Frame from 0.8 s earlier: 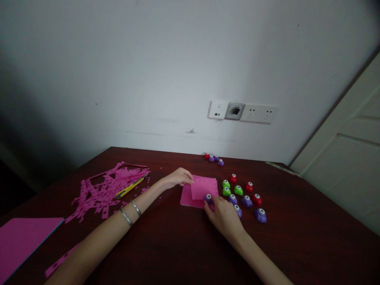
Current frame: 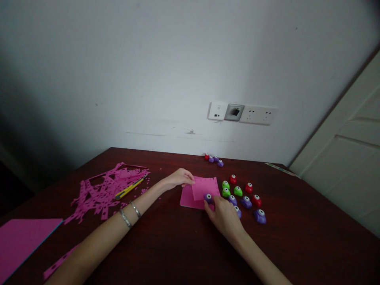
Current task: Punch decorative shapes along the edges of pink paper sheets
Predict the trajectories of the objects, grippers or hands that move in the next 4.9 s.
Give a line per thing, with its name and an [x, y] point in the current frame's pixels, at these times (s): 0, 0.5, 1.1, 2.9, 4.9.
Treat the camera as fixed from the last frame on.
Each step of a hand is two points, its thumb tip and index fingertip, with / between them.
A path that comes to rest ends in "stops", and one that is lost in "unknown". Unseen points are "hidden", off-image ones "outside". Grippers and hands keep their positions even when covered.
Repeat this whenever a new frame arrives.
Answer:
right hand: [208, 202]/[211, 206] [204, 203]/[208, 208] [204, 206]/[208, 205] [201, 199]/[210, 204] [202, 196]/[210, 203]

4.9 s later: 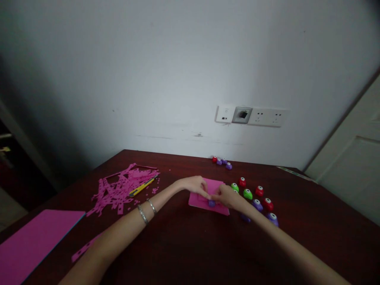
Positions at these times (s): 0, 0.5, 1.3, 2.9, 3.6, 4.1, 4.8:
purple craft punch: [212, 203] [213, 199] [212, 201] hidden [251, 183] stops
left hand: [211, 201]/[205, 196] [203, 196]/[204, 192] [202, 197]/[200, 191] [203, 198]/[200, 192] [204, 192]/[201, 189] [214, 161]/[209, 158] [216, 160]/[213, 161]
right hand: [211, 197]/[219, 204] [209, 199]/[217, 202] [210, 202]/[216, 205] [248, 179]/[251, 180] [228, 197]/[225, 203] [225, 194]/[224, 197] [223, 193]/[223, 197]

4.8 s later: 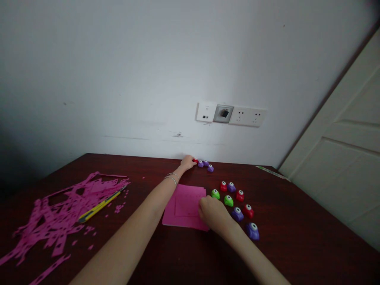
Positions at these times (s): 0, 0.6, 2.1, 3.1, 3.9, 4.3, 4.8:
red craft punch: [195, 162] [187, 159] [186, 201] [197, 200] [189, 226] [187, 229] [191, 223]
left hand: [197, 164]/[195, 164] [187, 162]/[186, 158] [186, 206]/[188, 198] [181, 205]/[177, 196] [180, 205]/[179, 196] [179, 205]/[178, 197] [181, 199]/[176, 200]
right hand: [202, 205]/[202, 208] [202, 206]/[202, 208] [188, 200]/[196, 206] [197, 196]/[200, 204] [193, 227]/[193, 230] [189, 232]/[189, 233] [193, 222]/[195, 230]

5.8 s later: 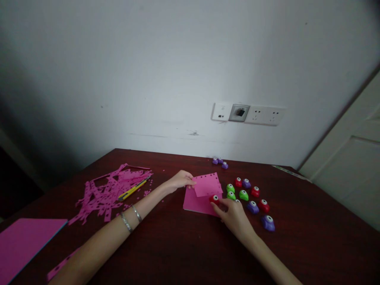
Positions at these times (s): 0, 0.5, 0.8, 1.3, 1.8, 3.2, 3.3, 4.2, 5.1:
small pink paper sheet: [208, 185] [209, 187] [209, 187] [211, 190] [209, 194] stops
red craft punch: [214, 200] [216, 199] [215, 199] [214, 200] [206, 203] stops
left hand: [196, 184]/[196, 185] [198, 186]/[198, 187] [199, 186]/[198, 187] [201, 189]/[200, 191] [200, 191]/[198, 193] [200, 180]/[197, 186] [201, 182]/[198, 189] [213, 198]/[202, 204] [212, 200]/[198, 206]
right hand: [214, 203]/[215, 209] [214, 202]/[219, 212] [213, 201]/[220, 214] [212, 202]/[218, 214] [206, 206]/[212, 213] [209, 196]/[221, 210] [207, 195]/[219, 209] [202, 198]/[212, 210] [203, 201]/[212, 209]

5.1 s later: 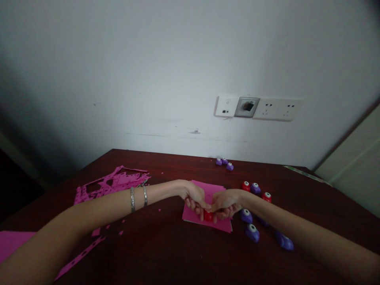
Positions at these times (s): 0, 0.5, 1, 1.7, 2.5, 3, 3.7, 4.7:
red craft punch: [208, 215] [207, 215] [208, 216] [207, 210] [207, 209] [206, 211] [207, 203] [232, 181]
left hand: [215, 211]/[199, 218] [214, 213]/[199, 219] [215, 215]/[204, 217] [197, 209]/[203, 210] [199, 206]/[203, 208] [201, 208]/[203, 208] [204, 193]/[199, 196] [199, 203]/[197, 198]
right hand: [205, 212]/[216, 222] [204, 211]/[216, 223] [203, 211]/[217, 223] [202, 212]/[212, 214] [203, 210]/[212, 216] [204, 213]/[211, 219] [205, 205]/[212, 209] [230, 181]/[237, 186]

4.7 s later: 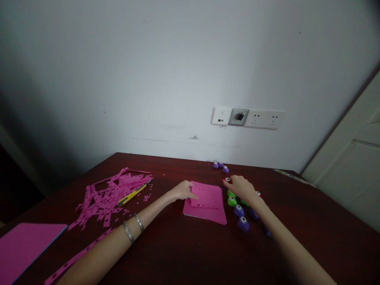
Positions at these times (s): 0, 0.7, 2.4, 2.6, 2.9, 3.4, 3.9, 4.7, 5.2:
purple craft punch: [216, 165] [216, 165] [216, 164] [216, 164] [217, 162] [210, 166] [199, 191] [202, 203] [202, 204]
left hand: [198, 199]/[196, 196] [198, 202]/[197, 190] [218, 168]/[215, 165] [218, 168]/[215, 165] [218, 164]/[214, 161] [211, 172]/[208, 168] [200, 197]/[199, 190] [200, 210]/[202, 206] [201, 210]/[202, 207]
right hand: [225, 180]/[231, 185] [222, 180]/[227, 182] [212, 211]/[209, 211] [212, 211]/[209, 211] [212, 210]/[210, 211] [212, 211]/[210, 210] [211, 211]/[210, 211] [202, 205]/[204, 202] [202, 212]/[203, 210]

